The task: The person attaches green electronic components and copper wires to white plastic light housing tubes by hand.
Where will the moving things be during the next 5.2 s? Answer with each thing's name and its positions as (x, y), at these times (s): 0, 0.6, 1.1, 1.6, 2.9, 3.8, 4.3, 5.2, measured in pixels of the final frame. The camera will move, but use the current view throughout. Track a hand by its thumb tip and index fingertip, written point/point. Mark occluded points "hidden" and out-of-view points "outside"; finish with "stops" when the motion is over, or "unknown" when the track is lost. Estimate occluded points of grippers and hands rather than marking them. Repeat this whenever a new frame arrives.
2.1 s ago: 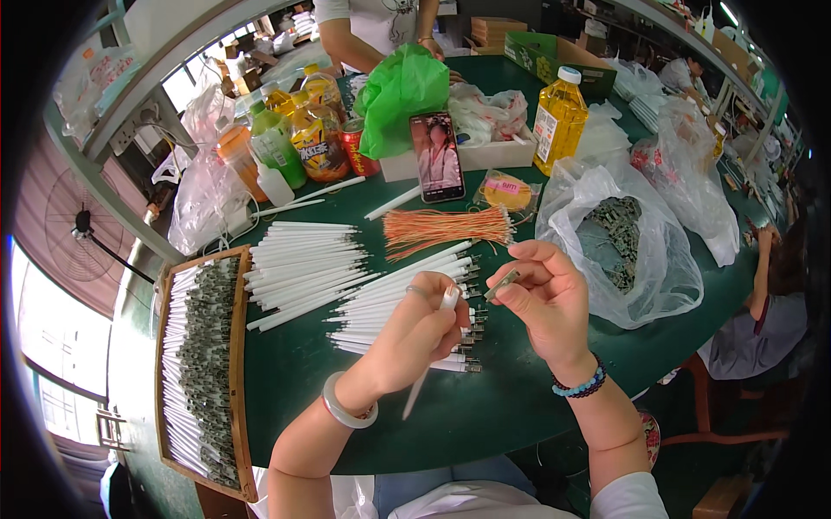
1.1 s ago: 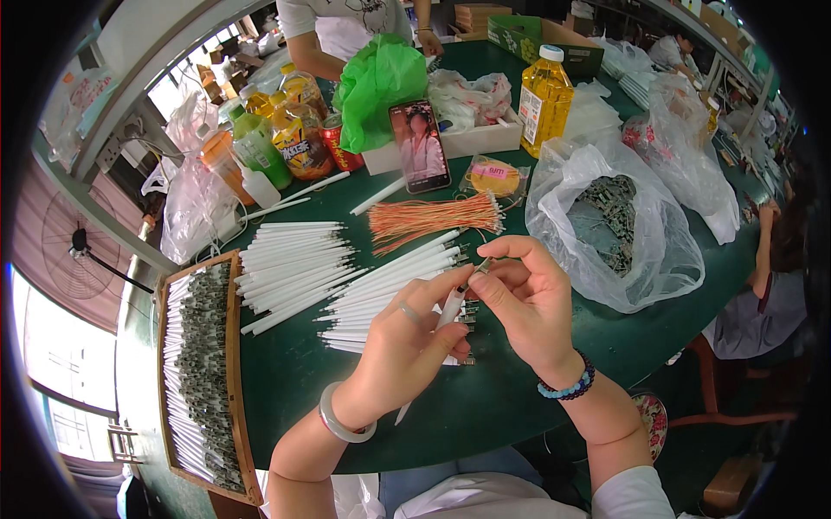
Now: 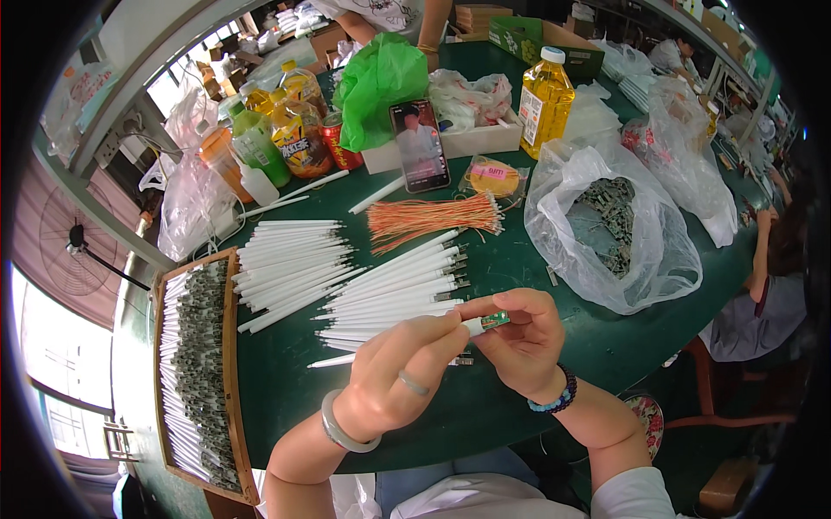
bunch of white plastic tubes: (296, 296) (296, 296) (296, 296) (296, 296) (292, 289) (370, 317) (421, 340) (399, 343)
left hand: (442, 342)/(457, 326) (422, 285)/(415, 277) (426, 373)/(412, 282) (359, 318)/(345, 276) (298, 336)/(303, 335) (287, 331)/(293, 327) (335, 372)/(325, 317) (398, 290)/(407, 286)
right hand: (474, 338)/(493, 297) (530, 259)/(552, 213) (500, 267)/(502, 237) (488, 270)/(486, 256) (290, 288)/(288, 283) (346, 372)/(342, 355) (396, 387)/(394, 379) (604, 224)/(603, 217)

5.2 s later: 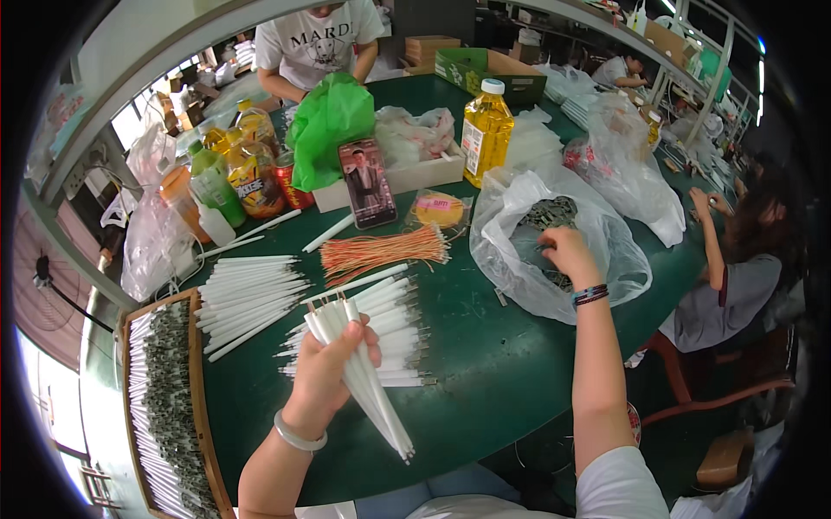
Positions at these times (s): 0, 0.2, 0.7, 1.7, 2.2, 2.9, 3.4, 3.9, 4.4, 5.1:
bunch of white plastic tubes: (361, 371) (371, 369) (379, 373) (365, 364) (362, 365) (365, 354) (341, 356) (337, 363) (355, 366) (363, 368)
small green circuit board: hidden hidden (421, 298) (408, 300) (409, 313) hidden hidden hidden hidden hidden
small green circuit board: hidden hidden hidden hidden hidden hidden hidden (510, 242) (399, 343) (433, 324)
left hand: (356, 321)/(364, 317) (374, 321)/(379, 319) (410, 351)/(404, 335) (409, 363)/(397, 347) (407, 363)/(399, 344) (396, 363)/(387, 348) (360, 355)/(370, 344) (358, 346)/(354, 341) (389, 341)/(384, 331) (404, 351)/(390, 335)
right hand: (551, 242)/(550, 235) (552, 241)/(553, 233) (426, 297)/(417, 276) (404, 312)/(402, 287) (411, 327)/(404, 294) (442, 316)/(451, 257) (563, 246)/(562, 250) (509, 255)/(518, 242) (415, 349)/(413, 339) (425, 342)/(428, 328)

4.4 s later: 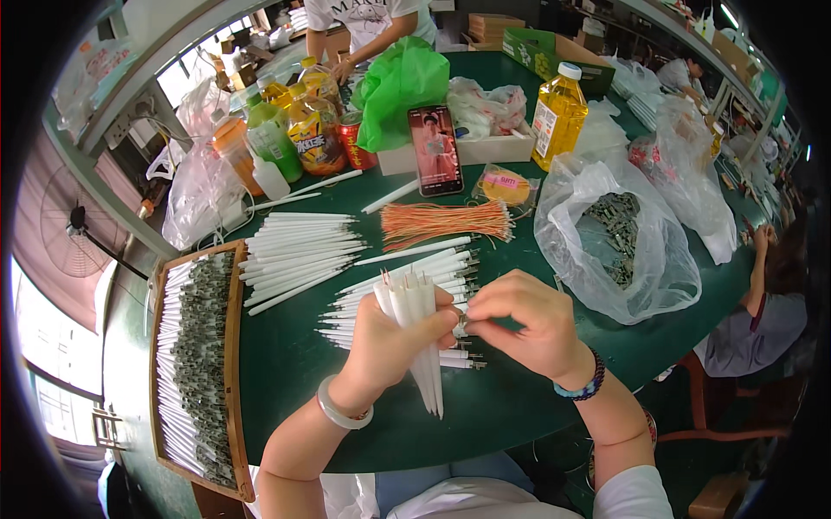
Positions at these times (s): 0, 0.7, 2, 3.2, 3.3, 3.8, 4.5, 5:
bunch of white plastic tubes: (415, 337) (424, 340) (423, 336) (411, 330) (425, 340) (401, 318) (426, 335) (424, 334)
small green circuit board: (464, 318) (500, 302) (484, 299) hidden hidden hidden hidden hidden
small green circuit board: hidden hidden hidden hidden hidden hidden (485, 302) (492, 283)
left hand: (453, 314)/(447, 303) (466, 327)/(452, 309) (478, 353)/(449, 331) (448, 337)/(445, 329) (442, 345)/(447, 331) (423, 327)/(439, 307) (466, 320)/(457, 294) (472, 346)/(445, 324)
right hand: (478, 326)/(480, 315) (489, 320)/(494, 306) (477, 329)/(482, 289) (545, 263)/(559, 216) (600, 221)/(602, 205) (619, 236)/(623, 231) (478, 314)/(487, 288) (486, 296)/(494, 266)

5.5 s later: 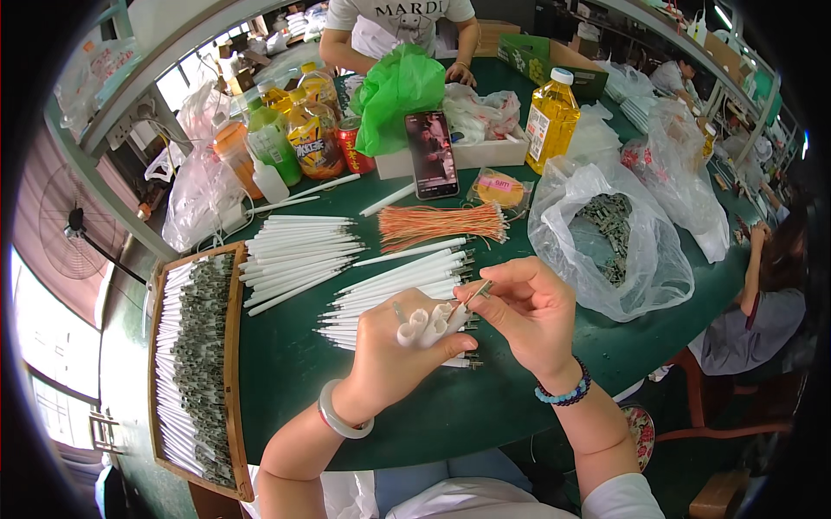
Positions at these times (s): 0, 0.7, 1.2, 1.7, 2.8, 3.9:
bunch of white plastic tubes: (421, 335) (414, 364) (417, 319) (401, 312) (392, 321) (408, 318)
small green circuit board: (478, 292) (485, 327) hidden hidden hidden hidden
left hand: (472, 348)/(449, 320) (458, 361)/(466, 323) (420, 325)/(436, 309) (415, 323)/(425, 305) (426, 316)/(424, 316) (438, 309)/(442, 295)
right hand: (473, 305)/(479, 277) (472, 350)/(495, 313) (575, 250)/(578, 236) (607, 237)/(608, 239) (439, 306)/(442, 277) (475, 274)/(471, 243)

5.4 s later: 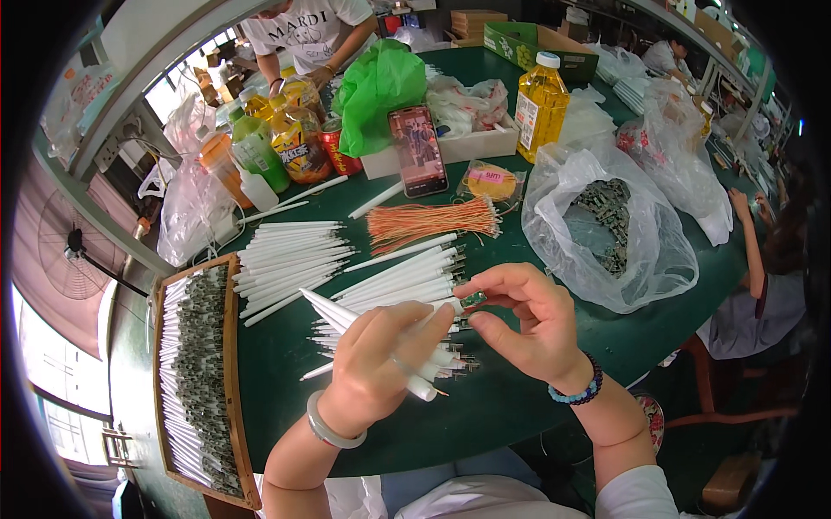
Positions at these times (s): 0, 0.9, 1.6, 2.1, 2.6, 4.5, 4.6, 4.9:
bunch of white plastic tubes: (377, 344) (368, 346) (405, 346) (408, 348) (398, 348) (400, 342) (400, 341) (399, 349)
small green circuit board: (471, 300) (459, 299) (458, 299) (451, 311) hidden hidden hidden hidden
small green circuit board: hidden hidden hidden hidden hidden (460, 281) (461, 281) (458, 299)
white plastic tube: (383, 341) (380, 346) (407, 389) (405, 395) (407, 388) stops
left hand: (427, 342)/(447, 311) (421, 335)/(434, 309) (444, 356)/(444, 285) (446, 358)/(458, 299) (430, 353)/(443, 306) (437, 341)/(443, 311) (439, 343)/(445, 313) (441, 340)/(442, 334)
right hand: (477, 321)/(476, 281) (461, 312)/(464, 300) (463, 316)/(461, 311) (457, 318)/(455, 313) (606, 237)/(607, 227) (451, 293)/(461, 261) (452, 295)/(462, 262) (450, 325)/(454, 278)

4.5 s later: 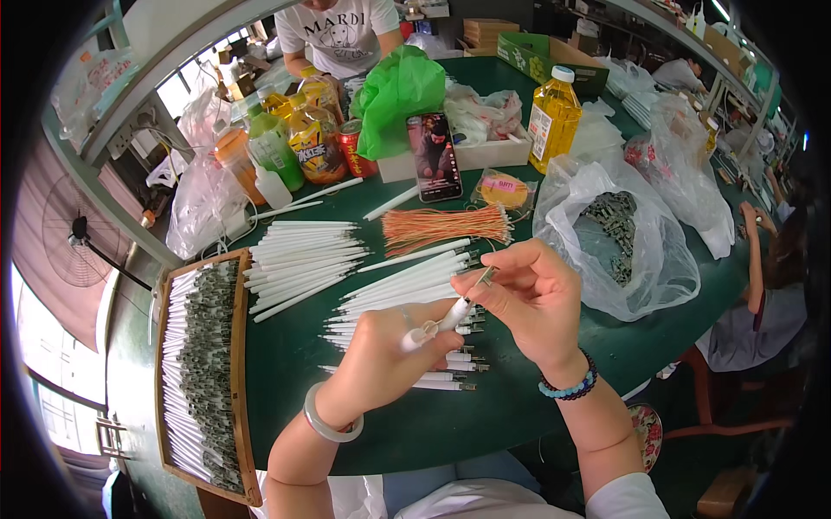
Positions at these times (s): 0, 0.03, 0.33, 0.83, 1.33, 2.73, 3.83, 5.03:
bunch of white plastic tubes: (417, 340) (417, 340) (417, 347) (400, 362) (372, 325) (342, 311) (370, 350) (403, 346)
small green circuit board: (480, 282) (481, 281) (477, 299) (493, 317) (449, 262) (329, 239) hidden (447, 298)
white plastic tube: (439, 330) (439, 329) (439, 331) (417, 348) (418, 314) (380, 320) hidden (412, 385)
left hand: (454, 340)/(459, 312) (455, 341)/(461, 313) (458, 339)/(459, 334) (452, 353)/(460, 302) (431, 320)/(427, 293) (380, 277)/(338, 253) (428, 323)/(437, 264) (442, 354)/(439, 266)
right hand: (471, 292)/(481, 263) (473, 294)/(482, 264) (469, 324)/(475, 278) (475, 342)/(499, 308) (479, 323)/(487, 277) (470, 348)/(465, 329) (442, 311)/(447, 309) (441, 320)/(434, 319)

